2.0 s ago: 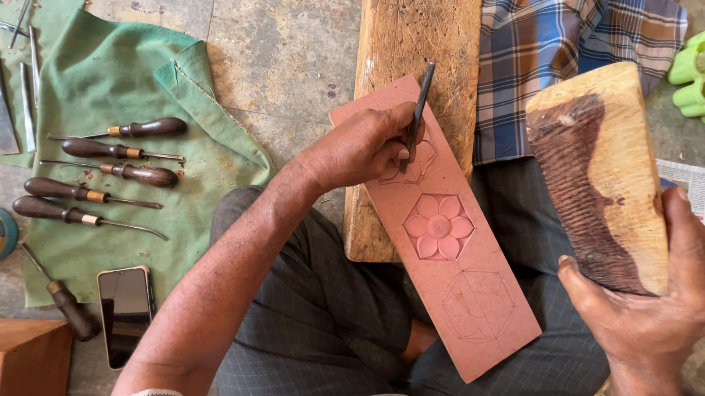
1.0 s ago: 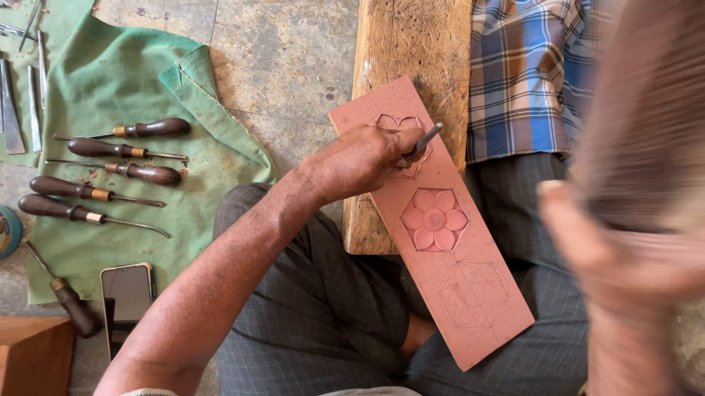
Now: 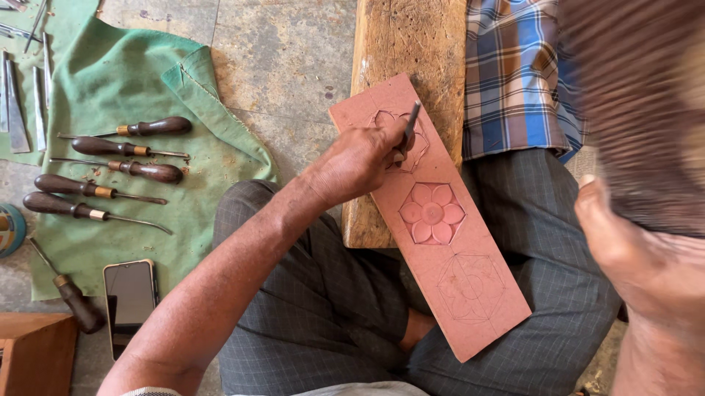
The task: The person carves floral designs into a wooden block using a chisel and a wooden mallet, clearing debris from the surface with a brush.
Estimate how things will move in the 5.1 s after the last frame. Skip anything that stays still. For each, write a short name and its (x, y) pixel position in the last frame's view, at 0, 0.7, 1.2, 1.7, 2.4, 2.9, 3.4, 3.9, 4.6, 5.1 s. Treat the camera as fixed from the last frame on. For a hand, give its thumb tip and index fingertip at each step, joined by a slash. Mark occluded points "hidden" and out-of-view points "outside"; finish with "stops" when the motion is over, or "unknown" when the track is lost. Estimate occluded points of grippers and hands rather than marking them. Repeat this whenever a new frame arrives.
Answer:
two-tone wooden mallet: (644, 121) (541, 129) (607, 122) (537, 129) (549, 137) (539, 247) (429, 292) (576, 291) (642, 299) (646, 301)
slim steel chisel: (408, 132) (402, 127) (413, 141) (402, 132) (416, 146) (349, 78) (393, 80) (374, 79) (435, 131) (436, 132)
pink board with carved flowers: (432, 216) (432, 216) (432, 216) (432, 216) (432, 216) (434, 207) (369, 230) stops
left hand: (393, 155)/(398, 145) (393, 155)/(397, 135) (388, 164)/(401, 148) (392, 155)/(394, 141) (383, 162)/(404, 144) (359, 81)/(358, 88) (402, 85)/(400, 96) (389, 105)/(387, 99) (420, 160)/(430, 144) (419, 158)/(430, 145)
right hand: (562, 211)/(643, 163) (555, 192)/(632, 134) (550, 187)/(593, 164) (547, 200)/(636, 146) (534, 208)/(613, 145) (533, 299)/(537, 250) (468, 370)/(432, 285) (569, 364)/(549, 274) (629, 354)/(619, 291) (630, 352)/(622, 288)

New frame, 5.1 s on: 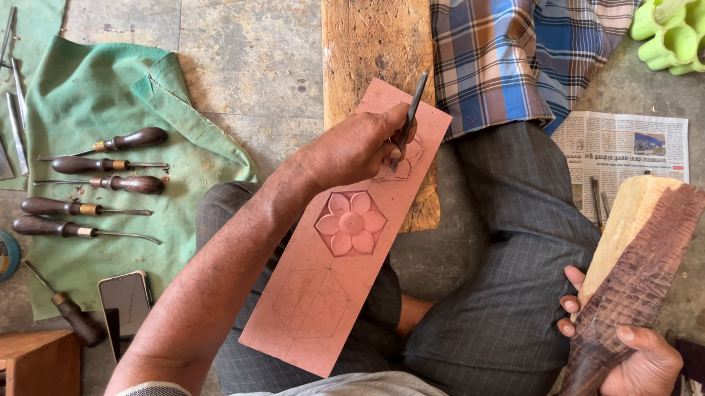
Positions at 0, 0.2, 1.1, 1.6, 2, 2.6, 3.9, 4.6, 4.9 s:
two-tone wooden mallet: (639, 273) (635, 272) (651, 128) (552, 106) (561, 125) (666, 119) (608, 118) (588, 190) (602, 186)
slim steel chisel: (410, 119) (407, 117) (413, 136) (421, 142) (413, 137) (402, 130) (400, 142) (333, 113) (342, 146)
left hand: (396, 148)/(405, 133) (395, 147)/(405, 132) (379, 155)/(400, 142) (381, 161)/(408, 146) (379, 162)/(404, 146) (376, 159)/(391, 146) (372, 166)/(393, 147) (357, 138)/(359, 126) (369, 159)/(358, 145)
right hand: (624, 326)/(615, 260) (621, 325)/(612, 261) (580, 240)/(663, 179) (543, 174)/(606, 116) (556, 185)/(637, 133) (551, 205)/(631, 156) (547, 204)/(637, 162) (562, 256)/(658, 212) (557, 256)/(636, 215)

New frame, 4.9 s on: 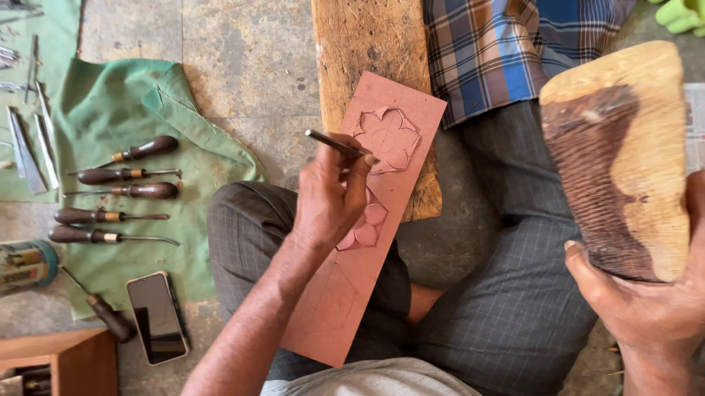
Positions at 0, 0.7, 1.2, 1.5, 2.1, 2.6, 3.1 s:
two-tone wooden mallet: (619, 165) (561, 169) (512, 96) (423, 140) (464, 115) (436, 134) (468, 116)
slim steel chisel: (340, 146) (349, 154) (356, 158) hidden hidden hidden hidden
left hand: (368, 157)/(355, 145) (372, 164)/(362, 149) (373, 168)/(365, 159) (358, 179)/(366, 164) (364, 165)/(357, 144) (368, 173)/(369, 143) (363, 164)/(354, 130)
right hand: (574, 244)/(661, 193) (545, 234)/(631, 175) (519, 175)/(582, 108) (467, 156)/(467, 116) (507, 161)/(556, 99) (482, 150)/(493, 118) (505, 165)/(559, 107)

